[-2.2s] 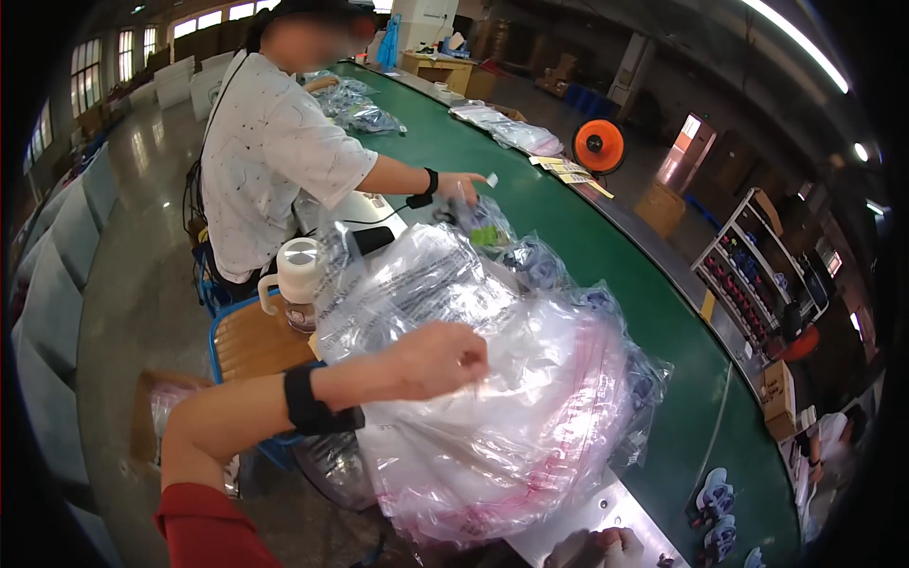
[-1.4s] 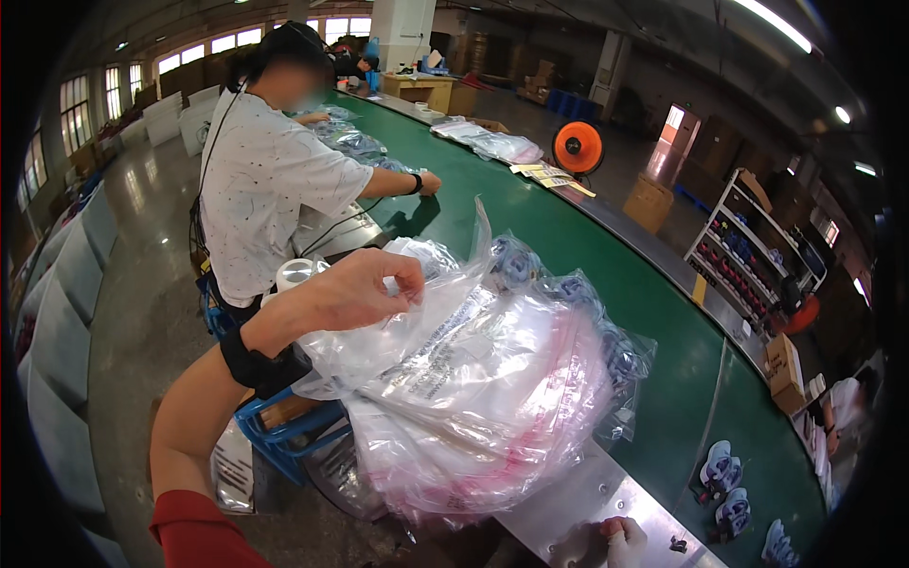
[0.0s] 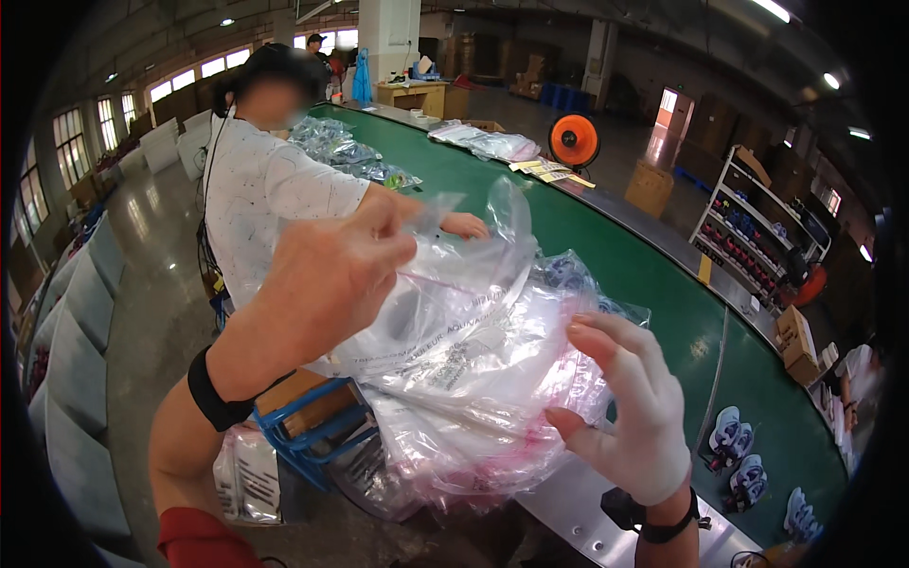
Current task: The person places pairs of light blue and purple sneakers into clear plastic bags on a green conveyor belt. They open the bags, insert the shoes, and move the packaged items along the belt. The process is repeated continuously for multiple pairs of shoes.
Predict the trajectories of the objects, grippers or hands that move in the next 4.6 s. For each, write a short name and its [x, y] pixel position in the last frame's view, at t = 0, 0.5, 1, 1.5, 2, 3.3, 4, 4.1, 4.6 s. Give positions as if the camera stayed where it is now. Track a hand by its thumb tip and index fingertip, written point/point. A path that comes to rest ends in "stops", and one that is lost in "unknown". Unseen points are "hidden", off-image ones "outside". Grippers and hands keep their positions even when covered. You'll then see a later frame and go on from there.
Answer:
bunch of clear plastic bags: [440, 284] [475, 245] [436, 297] [434, 308] [432, 308] [441, 287] [320, 307] [301, 286] [464, 229]
left hand: [376, 263]/[384, 261] [469, 227]/[473, 223] [465, 288]/[468, 286] [478, 331]/[476, 331] [535, 349]/[505, 357] [410, 306]/[418, 298] [349, 229]/[350, 220] [291, 184]/[293, 173] [495, 163]/[499, 145]
right hand: [575, 409]/[593, 344] [650, 369]/[656, 322] [629, 372]/[627, 339] [584, 370]/[577, 364] [593, 368]/[589, 361] [572, 363]/[565, 331] [541, 268]/[541, 273] [569, 231]/[563, 242] [540, 243]/[533, 247]

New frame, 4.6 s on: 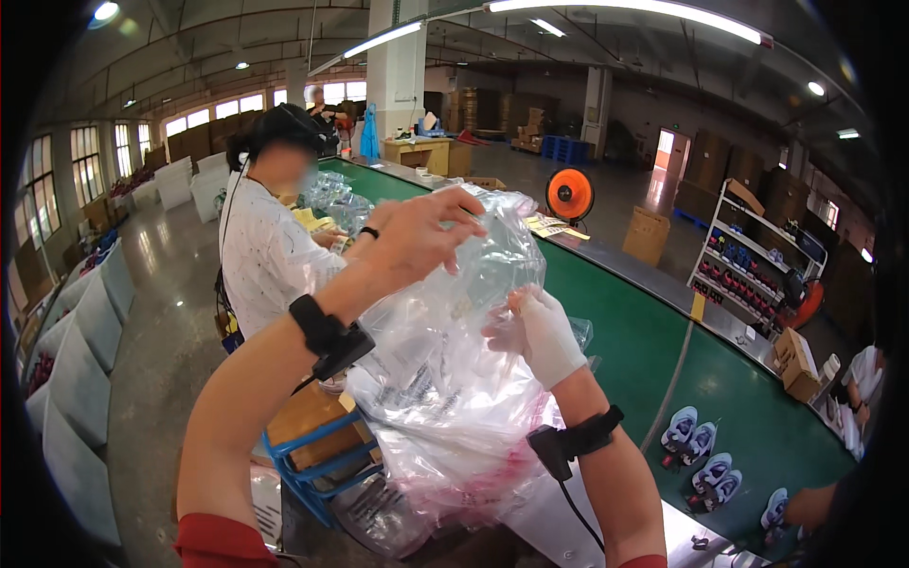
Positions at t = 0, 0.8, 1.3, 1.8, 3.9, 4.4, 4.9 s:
bunch of clear plastic bags: [447, 284] [422, 321] [458, 337] [431, 348] [513, 277] [696, 491] [682, 486]
left hand: [470, 228]/[475, 213] [441, 235]/[442, 232] [490, 273]/[472, 260] [433, 274]/[434, 276] [583, 180]/[569, 211] [732, 453]/[718, 467] [694, 419]/[677, 438]
right hand: [514, 294]/[509, 298] [550, 330]/[542, 332] [499, 332]/[487, 330] [476, 356]/[462, 336] [667, 475]/[652, 472] [718, 498]/[708, 504] [710, 539]/[725, 528]

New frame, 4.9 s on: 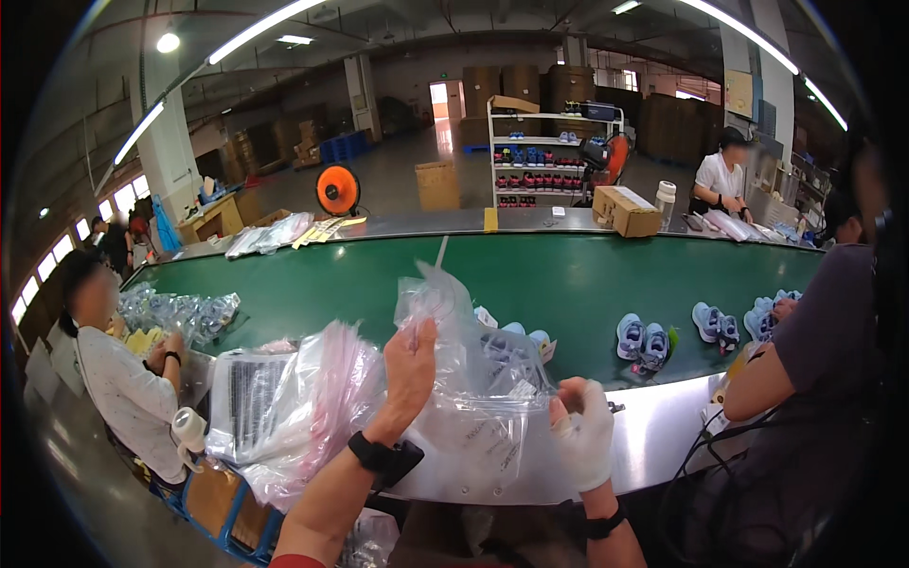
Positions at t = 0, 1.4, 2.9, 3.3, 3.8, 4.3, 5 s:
bunch of clear plastic bags: [469, 376] [406, 411] [481, 386] [442, 376] [434, 351] [418, 400] [469, 421]
pair of blue and purple sneakers: [476, 345] [443, 332] [460, 376] [438, 370] [423, 293] [418, 312] [418, 312]
clear plastic bag: [483, 390] [422, 390] [466, 370] [442, 361] [428, 291] [418, 310] [418, 310]
left hand: [430, 318]/[435, 341] [375, 424]/[364, 428] [515, 441]/[524, 436] [468, 383]/[465, 384] [445, 411]/[440, 402] [398, 363]/[408, 359] [448, 380]/[475, 384]
right hand: [556, 405]/[567, 387] [421, 357]/[432, 347] [470, 425]/[466, 394] [414, 442]/[413, 431] [415, 355]/[421, 355] [451, 355]/[451, 371] [462, 393]/[469, 406]

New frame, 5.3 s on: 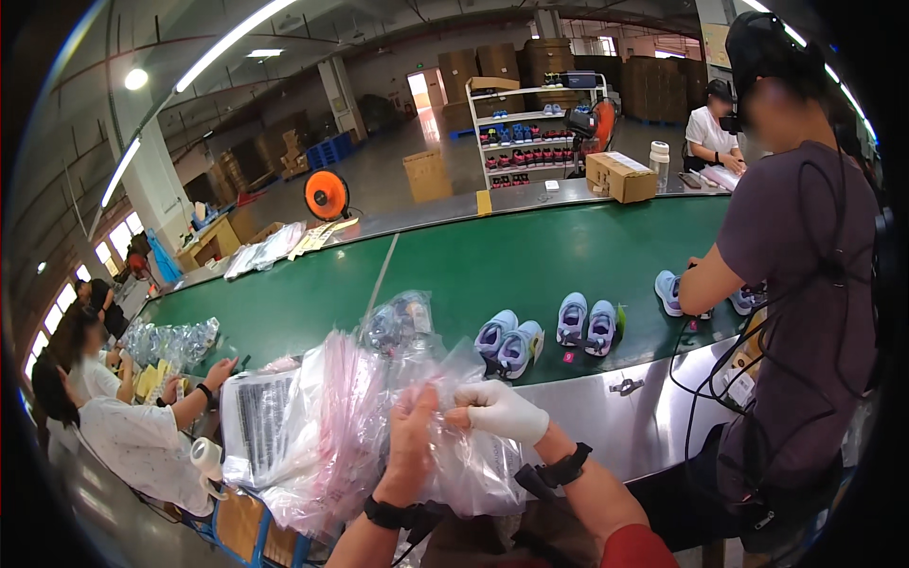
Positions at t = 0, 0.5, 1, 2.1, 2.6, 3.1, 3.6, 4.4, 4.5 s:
bunch of clear plastic bags: [462, 433] [441, 412] [413, 418] [389, 407] [435, 404] [459, 377] [427, 362] [416, 415] [416, 415]
pair of blue and purple sneakers: [508, 344] [508, 344] [508, 344] [473, 327] [528, 374] [437, 395] [421, 333] [409, 306] [409, 306]
clear plastic bag: [466, 433] [455, 413] [432, 413] [406, 380] [435, 397] [452, 374] [424, 336] [409, 302] [409, 302]
left hand: [429, 390]/[439, 389] [416, 374]/[420, 387] [425, 449]/[417, 454] [349, 378]/[355, 390] [412, 356]/[408, 364] [498, 403]/[502, 394] [457, 397]/[447, 402] [372, 371]/[388, 373] [369, 369]/[386, 375]
right hand: [454, 412]/[462, 423] [477, 410]/[480, 397] [436, 400]/[432, 382] [458, 337]/[467, 332] [585, 376]/[561, 358] [461, 477]/[444, 453] [421, 365]/[424, 351] [498, 384]/[502, 400] [505, 385]/[508, 400]

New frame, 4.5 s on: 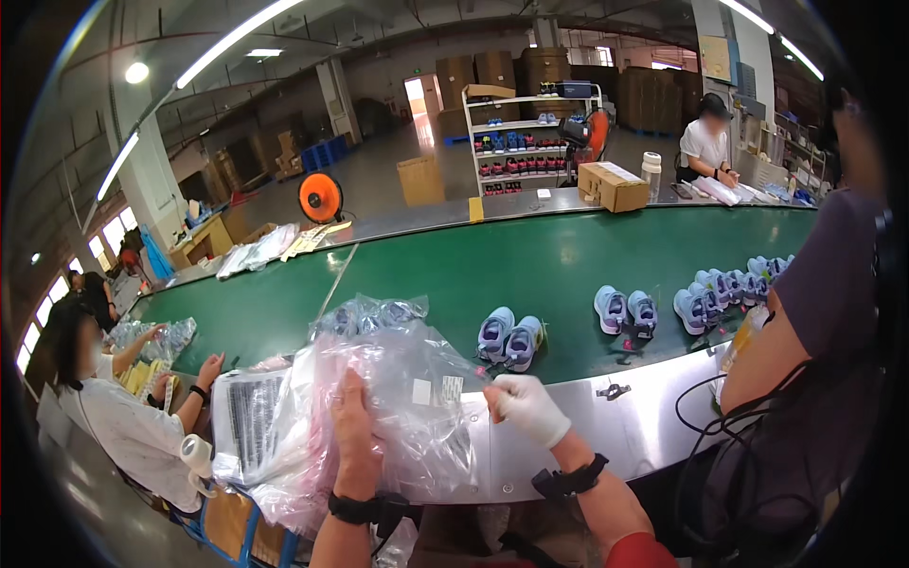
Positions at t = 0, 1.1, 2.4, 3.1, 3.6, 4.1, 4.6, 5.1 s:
bunch of clear plastic bags: [398, 419] [380, 388] [470, 373] [422, 370] [383, 410] [411, 414] [472, 411] [426, 381]
pair of blue and purple sneakers: [510, 339] [510, 339] [470, 380] [419, 346] [396, 327] stops
clear plastic bag: [419, 398] [412, 374] [475, 360] [431, 355] [396, 324] stops
clear plastic bag: hidden hidden hidden hidden hidden [435, 405] [474, 397] [453, 349]
left hand: [354, 374]/[370, 379] [354, 368]/[359, 383] [504, 396]/[511, 391] [454, 415]/[449, 406] [392, 381]/[399, 384] [365, 369]/[376, 378] [490, 487]/[499, 484] [405, 362]/[399, 383]
right hand: [483, 392]/[487, 406] [428, 404]/[419, 401] [469, 463]/[463, 437] [422, 369]/[428, 358] [422, 370]/[426, 372] [496, 390]/[511, 394] [442, 401]/[440, 389] [496, 360]/[487, 357]

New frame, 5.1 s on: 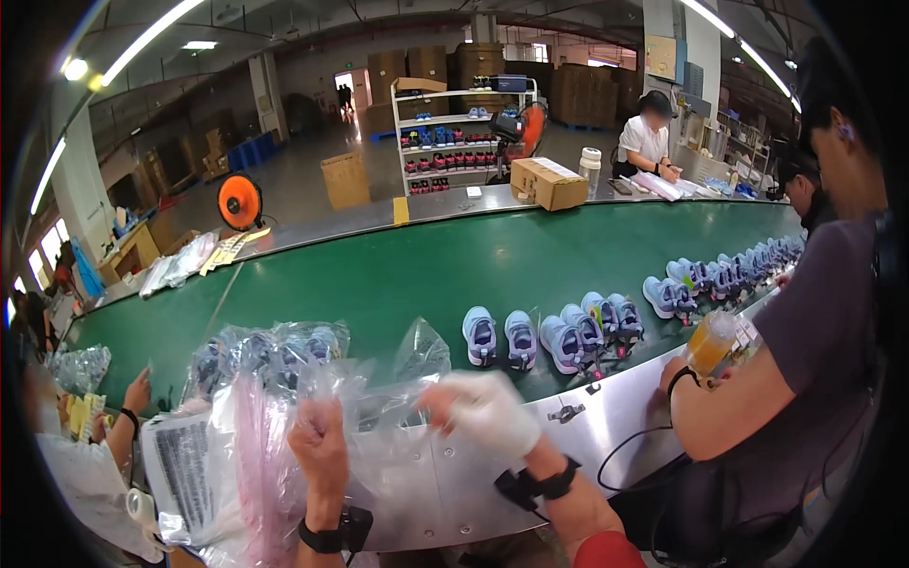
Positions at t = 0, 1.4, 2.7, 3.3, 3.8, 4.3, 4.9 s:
bunch of clear plastic bags: [362, 426] [391, 422] hidden hidden hidden hidden hidden
pair of blue and purple sneakers: [500, 338] [438, 459] [340, 358] stops
pair of blue and purple sneakers: [570, 339] [570, 339] [570, 339] [570, 339] [570, 339] [527, 345] [479, 431]
clear plastic bag: [391, 398] [394, 404] [343, 350] stops
clear plastic bag: hidden hidden [367, 452] [402, 405] [434, 414] [433, 407] [439, 418]
left hand: [336, 406]/[331, 431] [420, 390]/[420, 392] [344, 419]/[355, 419] [368, 398]/[372, 393] [398, 432]/[390, 442] [391, 396]/[391, 414] [400, 390]/[405, 401]
right hand: [443, 400]/[431, 396] [422, 513]/[427, 498] [401, 417]/[405, 433] [465, 451]/[469, 430] [415, 452]/[415, 447] [519, 379]/[530, 356] [530, 451]/[524, 432]

